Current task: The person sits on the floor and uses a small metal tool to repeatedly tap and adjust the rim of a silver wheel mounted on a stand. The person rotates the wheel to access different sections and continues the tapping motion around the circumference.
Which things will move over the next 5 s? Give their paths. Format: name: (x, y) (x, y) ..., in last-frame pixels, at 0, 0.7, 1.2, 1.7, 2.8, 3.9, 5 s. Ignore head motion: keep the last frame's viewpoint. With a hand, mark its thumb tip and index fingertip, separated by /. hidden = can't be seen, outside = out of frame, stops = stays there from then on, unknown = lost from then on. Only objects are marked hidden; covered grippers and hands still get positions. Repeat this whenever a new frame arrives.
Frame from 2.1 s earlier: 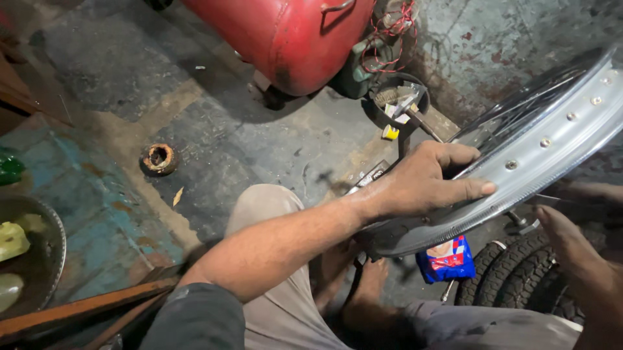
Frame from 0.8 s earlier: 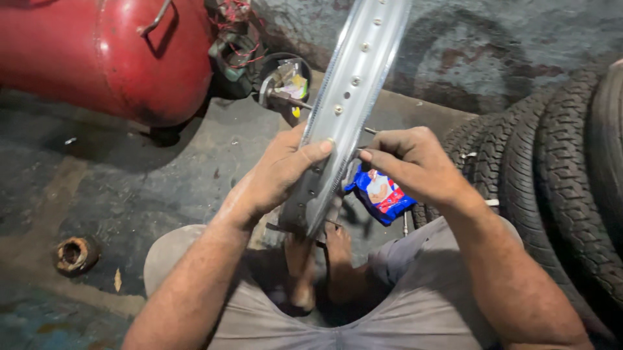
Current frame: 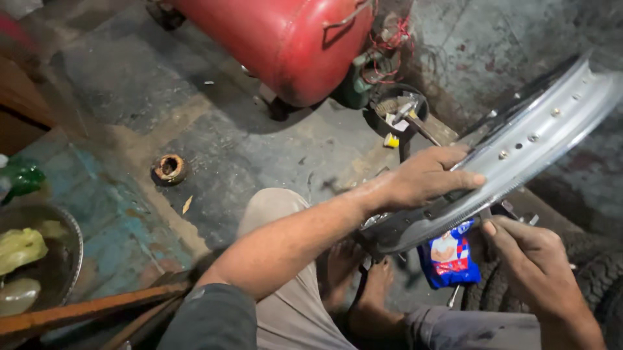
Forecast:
silver spoked wheel: (496, 154) (506, 161) (512, 184) (512, 184) (512, 184) (512, 184) (512, 192)
small metal spoke wrench: (486, 214) (510, 193) (476, 214) (440, 235) (404, 236) stops
left hand: (480, 180)/(482, 173) (608, 71)/(603, 71) (348, 200)/(373, 191) (368, 181)/(386, 170) (377, 224)/(391, 211) (385, 228)/(395, 215) (380, 219)/(396, 212)
right hand: (489, 223)/(481, 232) (506, 202)/(525, 193) (499, 201)/(511, 191) (453, 244)/(459, 239) (402, 243)/(410, 232) (402, 244)/(410, 232) (402, 245)/(410, 237)

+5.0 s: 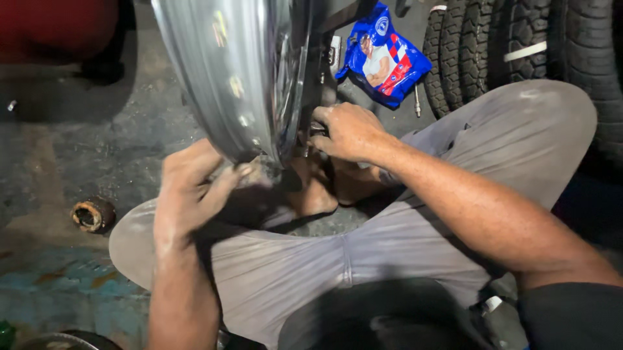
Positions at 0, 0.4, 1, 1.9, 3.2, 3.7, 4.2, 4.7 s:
silver spoked wheel: (238, 68) (246, 70) (230, 87) (165, 48) (139, 58) (134, 61) (238, 13) (226, 43)
small metal spoke wrench: (311, 134) (307, 136) (314, 142) (294, 36) hidden (308, 75) (323, 71) (351, 8)
left hand: (240, 170)/(243, 150) (247, 170)/(248, 154) (246, 173)/(249, 152) (204, 61)/(242, 53) (207, 77)/(230, 60) (216, 88)/(193, 46) (274, 65)/(293, 55) (267, 90)/(290, 44)
right hand: (315, 143)/(319, 125) (310, 145)/(319, 128) (329, 132)/(312, 111) (298, 33)/(287, 20) (303, 70)/(325, 103) (328, 74)/(324, 87) (345, 84)/(333, 49) outside

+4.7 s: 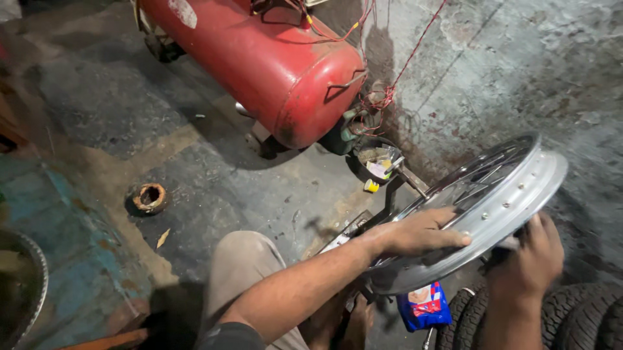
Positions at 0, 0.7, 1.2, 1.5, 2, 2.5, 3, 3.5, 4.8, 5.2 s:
silver spoked wheel: (467, 212) (483, 207) (475, 207) (459, 204) (453, 207) (449, 208) (461, 204) (465, 209) (472, 208) (471, 208)
small metal spoke wrench: (508, 243) (554, 226) (529, 239) (524, 231) (516, 234) (509, 237) (502, 239) (500, 242) hidden hidden
left hand: (466, 240)/(469, 230) (471, 233)/(462, 209) (470, 233)/(459, 209) (467, 228)/(460, 209) (468, 232)/(462, 208) (464, 225)/(457, 208) (466, 230)/(461, 215) (463, 236)/(456, 209) (463, 240)/(463, 231) (463, 238)/(466, 224)
right hand: (534, 214)/(523, 207) (547, 224)/(556, 227) (526, 233)/(529, 238) (514, 227)/(520, 224) (491, 247)/(475, 247) (445, 246)/(434, 245) (492, 241)/(499, 227) (505, 240)/(507, 231) (458, 264)/(453, 254) (472, 271)/(471, 258)

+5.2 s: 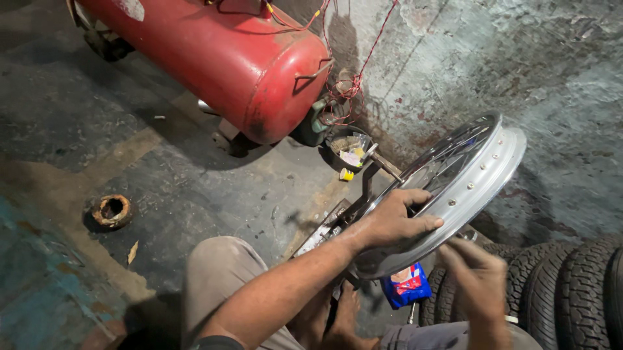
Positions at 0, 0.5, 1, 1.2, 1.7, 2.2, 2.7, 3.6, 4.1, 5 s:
small metal spoke wrench: hidden (469, 226) (477, 218) (481, 214) (488, 206) (462, 231) hidden hidden hidden (455, 243)
left hand: (438, 223)/(440, 208) (438, 224)/(437, 208) (437, 225)/(436, 212) (435, 223)/(434, 212) (444, 215)/(438, 204) (438, 219)/(423, 216) (434, 220)/(430, 211) (438, 218)/(424, 212) (440, 213)/(437, 194) (433, 223)/(428, 215)
right hand: (446, 252)/(444, 240) (476, 230)/(479, 221) (435, 248)/(431, 239) (430, 246)/(431, 231) (492, 210)/(495, 207) (459, 230)/(458, 223) (465, 218)/(458, 224) (440, 242)/(425, 248) (445, 243)/(440, 240) (451, 251)/(453, 243)

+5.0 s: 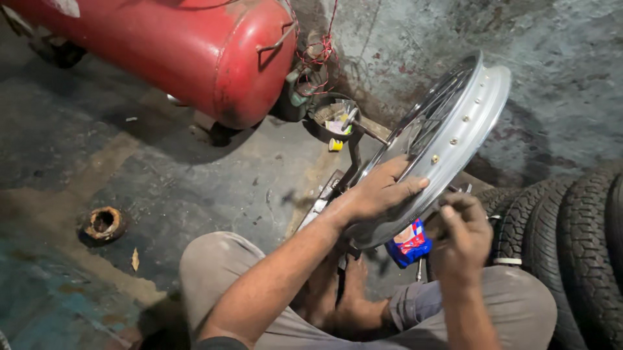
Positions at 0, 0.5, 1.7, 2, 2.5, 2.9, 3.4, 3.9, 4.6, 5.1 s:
small metal spoke wrench: (450, 199) hidden (484, 152) (462, 183) (463, 177) (464, 174) (461, 178) (458, 181) (444, 187) (423, 216)
left hand: (423, 183)/(420, 175) (424, 184)/(422, 170) (419, 186)/(429, 166) (423, 183)/(418, 163) (430, 176)/(417, 157) (430, 174)/(423, 160) (425, 173)/(416, 167) (429, 176)/(422, 171) (416, 179)/(414, 174) (418, 176)/(420, 172)
right hand: (446, 208)/(448, 199) (463, 155)/(464, 143) (480, 147)/(480, 141) (469, 180)/(464, 176) (462, 184)/(467, 174) (469, 179)/(476, 166) (415, 209)/(413, 198) (457, 187)/(463, 182) (443, 191)/(444, 185) (408, 206)/(404, 193)

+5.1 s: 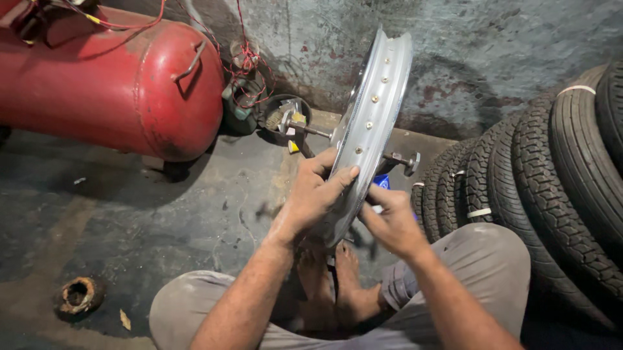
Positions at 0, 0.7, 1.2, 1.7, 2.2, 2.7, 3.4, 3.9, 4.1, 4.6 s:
small metal spoke wrench: (375, 208) (392, 167) (386, 169) (374, 198) (372, 188) (375, 187) hidden hidden hidden hidden
left hand: (354, 171)/(359, 165) (354, 172)/(343, 154) (355, 168)/(352, 161) (350, 162)/(347, 149) (343, 165)/(328, 135) (345, 166)/(336, 138) (364, 173)/(346, 155) (366, 169)/(349, 166) (368, 172)/(349, 170) (367, 174)/(358, 157)
right hand: (357, 202)/(351, 189) (402, 170)/(404, 171) (395, 164)/(397, 168) (367, 192)/(369, 186) (343, 175)/(346, 166) (347, 175)/(346, 165) (371, 170)/(371, 165) (375, 166)/(378, 159) (383, 159)/(388, 152) (391, 148)/(383, 147)

